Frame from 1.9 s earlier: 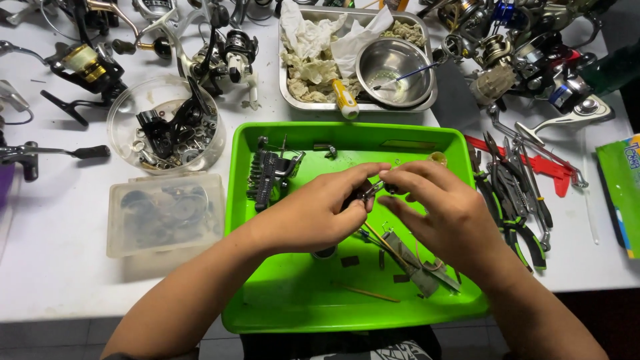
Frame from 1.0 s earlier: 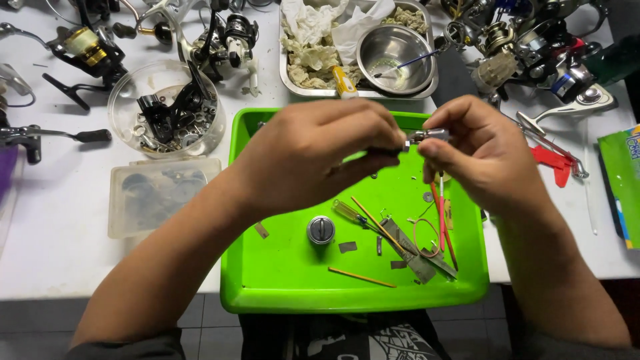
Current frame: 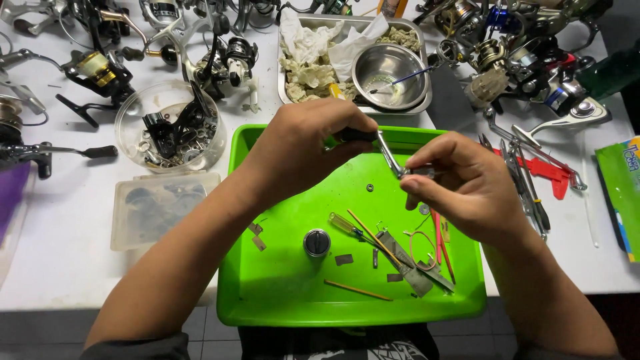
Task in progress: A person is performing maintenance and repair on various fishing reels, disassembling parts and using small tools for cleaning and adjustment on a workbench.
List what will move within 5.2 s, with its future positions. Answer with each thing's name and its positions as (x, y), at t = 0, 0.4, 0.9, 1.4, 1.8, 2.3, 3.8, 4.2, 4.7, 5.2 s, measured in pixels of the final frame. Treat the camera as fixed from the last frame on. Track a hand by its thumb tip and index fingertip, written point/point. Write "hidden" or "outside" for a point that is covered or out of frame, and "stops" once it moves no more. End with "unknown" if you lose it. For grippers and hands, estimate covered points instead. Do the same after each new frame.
metal reel crank handle with dark knob: (389, 157) (401, 144) (383, 170) (396, 161) (393, 161) (383, 161) (350, 117) (359, 145) (358, 146) (356, 159)
long thin wooden stick: (374, 237) (374, 237) (374, 237) (374, 237) (374, 237) (374, 237) (427, 125) (437, 98) (412, 132) (411, 142)
left hand: (374, 148)/(371, 132) (367, 169)/(380, 143) (369, 144)/(366, 136) (372, 155)/(377, 131) (381, 152)/(371, 136) (353, 155)/(361, 139) (332, 100)/(340, 83) (342, 130)/(351, 117) (344, 134)/(349, 121) (350, 140)/(353, 125)
right hand: (405, 188)/(412, 170) (427, 140)/(439, 129) (387, 207)/(399, 189) (409, 190)/(412, 168) (407, 190)/(410, 168) (403, 180)/(401, 166) (421, 138)/(420, 118) (410, 119)/(438, 101) (387, 143)/(412, 129) (386, 151)/(409, 142)

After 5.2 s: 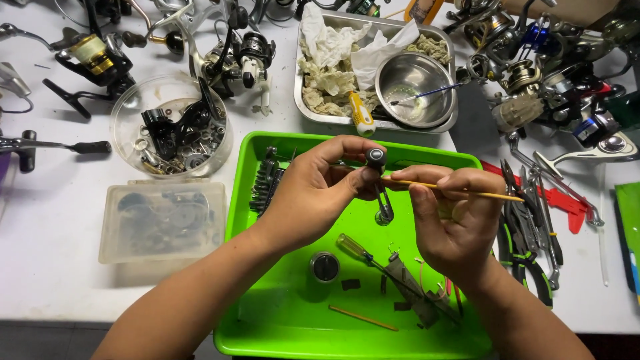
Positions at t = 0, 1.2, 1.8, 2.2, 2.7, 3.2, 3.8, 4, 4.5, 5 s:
metal reel crank handle with dark knob: (382, 194) (388, 184) (372, 178) (359, 171) (375, 172) (361, 188) (370, 183) stops
long thin wooden stick: (452, 189) (457, 197) (442, 178) (435, 203) (434, 230) (482, 195) (468, 192) (449, 198) (445, 201) (446, 204)
left hand: (377, 173)/(381, 154) (377, 173)/(372, 153) (361, 158)/(378, 146) (368, 165)/(364, 119) (373, 169)/(398, 162) (368, 166)/(378, 195) (370, 182)/(376, 208) (373, 182)/(371, 206) (376, 184)/(374, 206) (372, 186)/(378, 207)
right hand: (417, 191)/(449, 187) (426, 193)/(452, 191) (413, 184)/(416, 181) (405, 205)/(412, 204) (405, 220)/(406, 218) (429, 190)/(456, 189) (419, 190)/(441, 185) (403, 193)/(422, 189) (403, 193)/(420, 192) (398, 189)/(417, 194)

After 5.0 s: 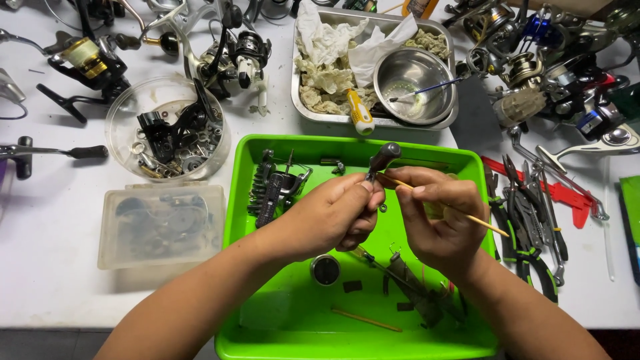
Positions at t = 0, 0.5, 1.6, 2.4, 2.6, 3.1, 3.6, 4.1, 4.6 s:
long thin wooden stick: (445, 205) (445, 204) (437, 215) (427, 232) (428, 232) (429, 228) (432, 223) (438, 220) (434, 215)
left hand: (370, 186)/(376, 207) (369, 186)/(377, 207) (371, 190)/(380, 213) (373, 192)/(377, 220) (373, 190)/(378, 218) (373, 191)/(378, 220) (370, 196)/(378, 215) (370, 196)/(381, 212) (368, 192)/(382, 208)
right hand: (397, 189)/(416, 193) (395, 187)/(414, 192) (394, 195)/(411, 203) (388, 204)/(399, 218) (384, 204)/(397, 216) (391, 200)/(403, 213) (391, 199)/(405, 211) (393, 200)/(408, 209) (388, 196)/(405, 204)

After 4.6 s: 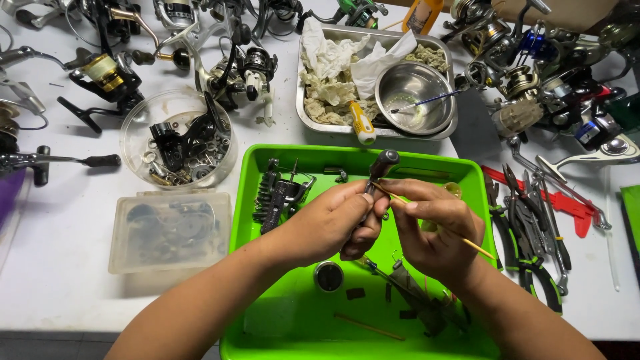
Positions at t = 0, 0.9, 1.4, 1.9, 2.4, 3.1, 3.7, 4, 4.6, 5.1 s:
long thin wooden stick: (433, 220) (436, 222) (432, 233) (437, 228) (441, 230) (446, 231) (444, 234) (446, 234) (443, 233) (460, 224)
left hand: (370, 198)/(383, 214) (372, 200)/(386, 217) (375, 204)/(384, 220) (378, 208)/(386, 222) (377, 209)/(389, 223) (377, 212)/(388, 225) (378, 212)/(388, 226) (378, 213)/(389, 228) (379, 211)/(388, 225) (379, 206)/(393, 220)
right hand: (389, 202)/(405, 209) (396, 204)/(410, 210) (389, 214)/(404, 223) (395, 211)/(410, 217) (396, 212)/(413, 220) (405, 215)/(420, 223) (399, 215)/(415, 223) (400, 216)/(417, 225) (399, 214)/(416, 223) (407, 208)/(428, 218)

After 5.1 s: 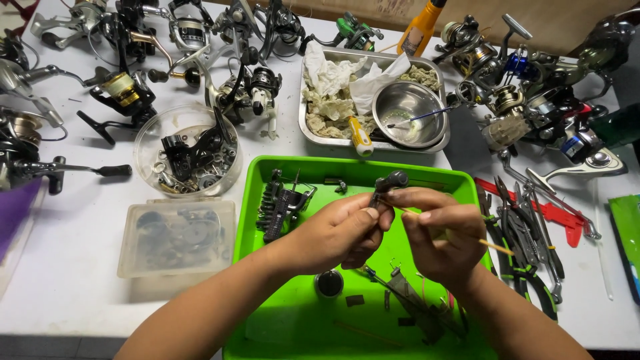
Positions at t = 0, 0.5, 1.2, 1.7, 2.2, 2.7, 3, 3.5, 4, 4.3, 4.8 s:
metal reel crank handle with dark knob: (375, 200) (299, 120) (391, 150) (393, 138) (379, 143) (374, 146) (373, 150) (365, 168) (356, 166) (355, 171) (351, 177)
long thin wooden stick: (450, 228) (418, 199) (387, 239) stops
left hand: (376, 212)/(389, 226) (300, 124)/(328, 154) (381, 163)/(367, 169) (379, 154)/(376, 151) (363, 161)/(361, 155) (356, 156)/(362, 146) (360, 159)/(365, 140) (343, 178)/(365, 150) (333, 178)/(356, 150) (332, 178)/(353, 152) (336, 174)/(350, 160)
right hand: (401, 213)/(420, 221) (413, 225)/(405, 211) (406, 165)/(413, 137) (398, 158)/(409, 134) (398, 156)/(391, 146) (394, 160)/(390, 147) (391, 167)/(389, 152) (387, 173)/(376, 170) (373, 189)/(376, 166) (370, 187)/(371, 165) (368, 191)/(368, 171)

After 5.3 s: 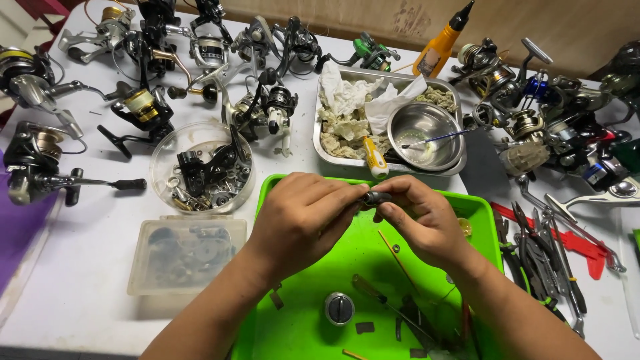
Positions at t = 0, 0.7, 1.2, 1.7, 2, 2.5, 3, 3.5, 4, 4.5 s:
metal reel crank handle with dark knob: (366, 200) (363, 189) (373, 172) (391, 209) (392, 221) (388, 223) stops
long thin wooden stick: (398, 261) (398, 261) (401, 261) (490, 215) (465, 218) (459, 230) (449, 244) (456, 242) (458, 248) (448, 252)
left hand: (356, 200)/(368, 189) (357, 197)/(359, 178) (371, 182)/(371, 162) (386, 215)/(390, 200) (391, 214)/(387, 212) (386, 220)/(386, 213) (384, 224)/(381, 216) (386, 227)/(384, 217) (381, 220)/(383, 209) (387, 227)/(364, 225)
right hand: (383, 207)/(375, 191) (402, 215)/(406, 207) (419, 271)/(411, 262) (478, 227)/(466, 224) (435, 224)/(447, 217) (429, 232)/(442, 226) (419, 240)/(429, 238) (426, 238)/(437, 236) (428, 242)/(439, 240) (420, 245)/(430, 246)

